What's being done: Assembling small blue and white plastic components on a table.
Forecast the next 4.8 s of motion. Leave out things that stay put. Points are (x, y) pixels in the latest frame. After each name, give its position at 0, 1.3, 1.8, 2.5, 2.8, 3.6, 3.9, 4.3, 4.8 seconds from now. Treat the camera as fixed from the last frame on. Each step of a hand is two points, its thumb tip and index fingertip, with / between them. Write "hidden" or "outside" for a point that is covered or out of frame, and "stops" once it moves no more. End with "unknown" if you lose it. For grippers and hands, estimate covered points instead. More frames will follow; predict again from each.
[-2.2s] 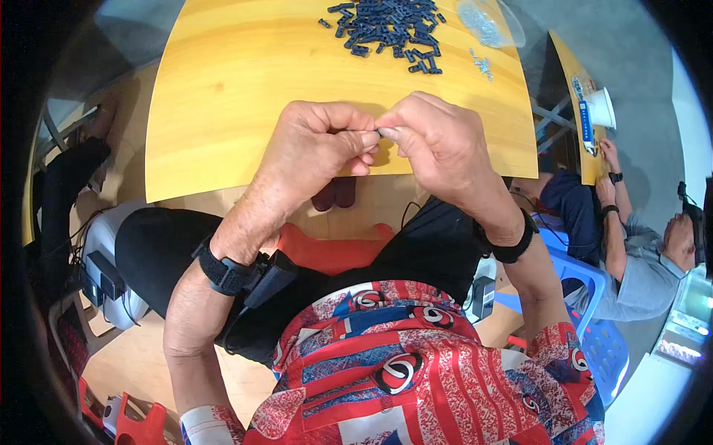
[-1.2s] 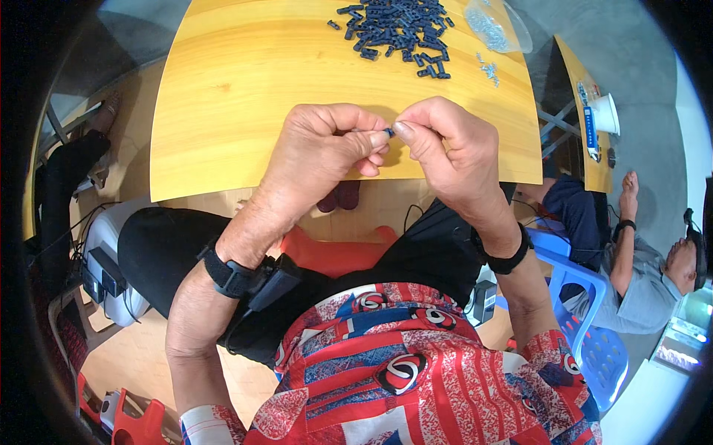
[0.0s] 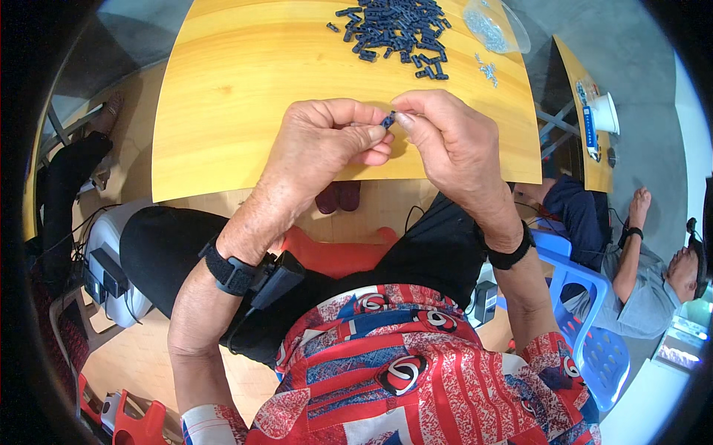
small dark blue plastic connector: (388, 120) (387, 124) (379, 119) (387, 122) (388, 124) (403, 134) (408, 138) (406, 140) (401, 144)
left hand: (381, 127)/(388, 124) (379, 129)/(383, 131) (376, 122)/(381, 124) (379, 129)/(384, 128) (379, 127)/(388, 130) (386, 146)/(392, 157) (400, 141)/(404, 152) (395, 146)/(398, 154) (392, 143)/(395, 154)
right hand: (407, 120)/(406, 110) (399, 115)/(404, 118) (390, 118)/(395, 118) (382, 151)/(401, 128) (383, 148)/(409, 136) (390, 168)/(411, 168) (407, 157)/(427, 152) (404, 156)/(425, 150) (396, 160)/(418, 152)

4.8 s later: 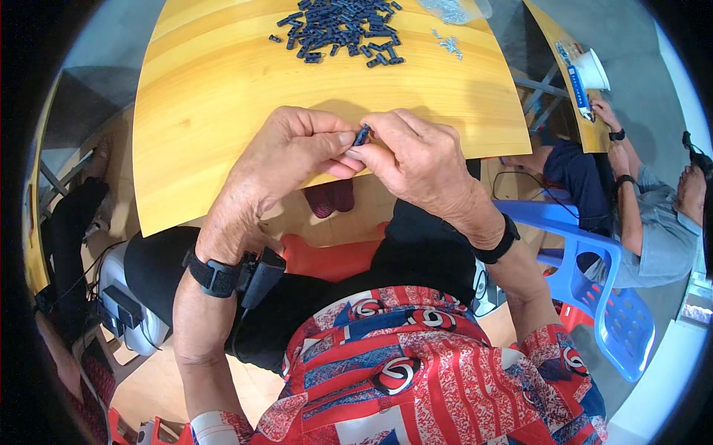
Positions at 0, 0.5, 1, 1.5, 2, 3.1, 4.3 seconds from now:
small dark blue plastic connector: (361, 136) (362, 131) (380, 144) (399, 158) (469, 203) hidden hidden
left hand: (351, 136)/(358, 147) (357, 139)/(361, 149) (350, 153)/(361, 164) (388, 165)/(393, 175) (341, 111)/(351, 116) (324, 100)/(333, 98) (317, 94)/(326, 92)
right hand: (359, 153)/(379, 141) (361, 154)/(376, 140) (356, 177)/(376, 165) (396, 181)/(411, 169) (464, 215)/(460, 205) (546, 135)/(543, 129) (373, 18)/(367, 19)

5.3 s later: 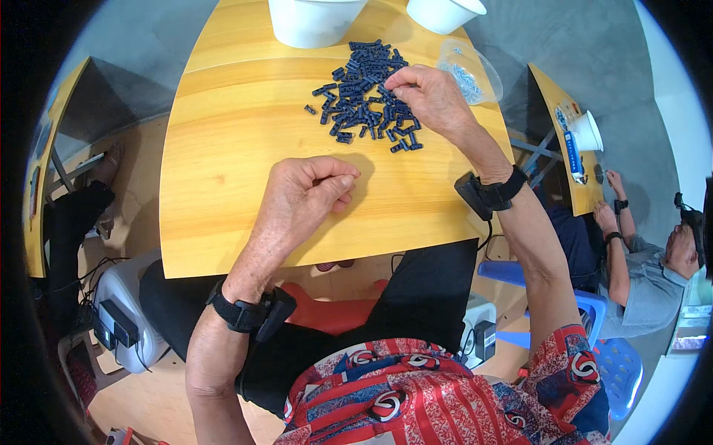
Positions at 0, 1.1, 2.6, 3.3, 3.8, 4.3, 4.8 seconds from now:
small dark blue plastic socket: hidden hidden (346, 136) (345, 134) (392, 173) (383, 183) (388, 189)
small dark blue plastic plug: hidden hidden hidden hidden hidden (443, 147) (426, 194)
left hand: (346, 180)/(353, 180) (349, 179)/(354, 180) (337, 142)/(340, 134) (340, 144)/(338, 132) (387, 181)/(391, 173) (377, 190)/(380, 184) (382, 195)/(385, 190)
right hand: (396, 89)/(390, 87) (374, 137)/(379, 131) (417, 210)/(419, 201) (412, 203)/(414, 198) (419, 193)/(416, 189) (425, 167)/(428, 156) (467, 148)/(468, 139)

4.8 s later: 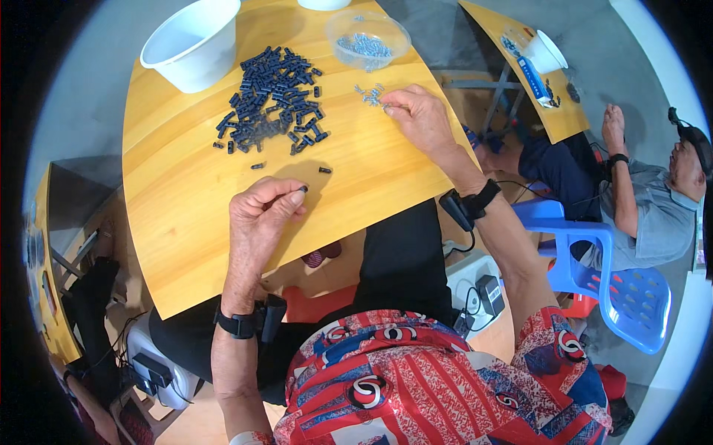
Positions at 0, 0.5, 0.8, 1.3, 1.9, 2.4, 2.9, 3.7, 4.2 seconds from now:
small dark blue plastic socket: (303, 189) (310, 191) (311, 192) (306, 186) (307, 195) (304, 200) (311, 202) stops
tiny silver spring: hidden hidden hidden hidden (325, 192) (322, 193) (313, 200) stops
left hand: (298, 196)/(301, 190) (303, 200)/(306, 193) (307, 202)/(308, 194) (301, 196)/(304, 191) (300, 204)/(306, 197) (297, 210)/(302, 200) (302, 211)/(310, 206) stops
right hand: (391, 113)/(389, 103) (386, 113)/(375, 105) (411, 115)/(402, 104) (376, 133)/(374, 129) (330, 191)/(319, 190) (328, 193)/(320, 193) (318, 199)/(317, 195) (319, 204)/(319, 200) (328, 205)/(323, 199)

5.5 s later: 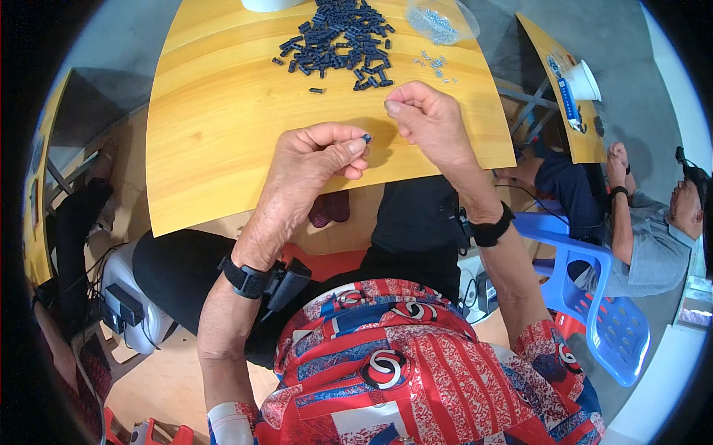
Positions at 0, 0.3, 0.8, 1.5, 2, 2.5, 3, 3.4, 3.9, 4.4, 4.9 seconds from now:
small dark blue plastic plug: hidden (382, 118) (369, 125) (369, 126) (373, 124) (373, 123) (378, 124) hidden hidden hidden hidden
left hand: (356, 143)/(362, 140) (356, 139)/(364, 136) (357, 137)/(365, 137) (359, 135)/(368, 135) (361, 133)/(368, 132) (361, 134)/(369, 133) (364, 136)/(371, 135) (363, 147)/(370, 145) (367, 148)/(378, 160) (368, 171)/(378, 180) (384, 164)/(389, 168)
right hand: (388, 111)/(387, 105) (386, 118)/(376, 111) (374, 123)/(368, 118) (372, 121)/(373, 121) (379, 125)/(375, 127) (384, 126)/(377, 117) (381, 149)/(391, 121) (376, 158)/(392, 152) (378, 164)/(396, 156) (378, 188)/(397, 180) (399, 177)/(411, 168)

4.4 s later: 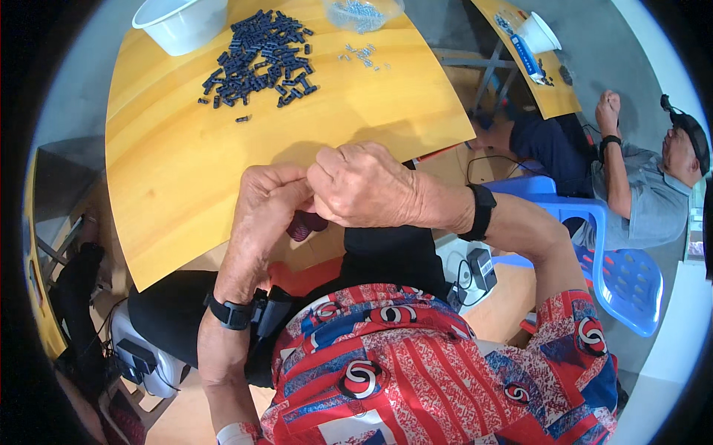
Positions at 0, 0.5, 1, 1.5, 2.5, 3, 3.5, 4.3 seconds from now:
small dark blue plastic socket: hidden hidden hidden hidden hidden (279, 88) (283, 108) (293, 151)
left hand: (307, 186)/(320, 192) (319, 175)/(327, 177) (289, 157)/(297, 156) (292, 166)/(301, 163) (300, 164)/(308, 160) (289, 157)/(297, 150) (290, 156)/(291, 147) (282, 155)/(283, 145)
right hand: (321, 200)/(337, 188) (336, 186)/(345, 173) (473, 112)/(473, 99) (476, 93)/(473, 84) (293, 98)/(287, 97) (297, 113)/(290, 103) (294, 146)/(286, 140) (300, 154)/(301, 144)

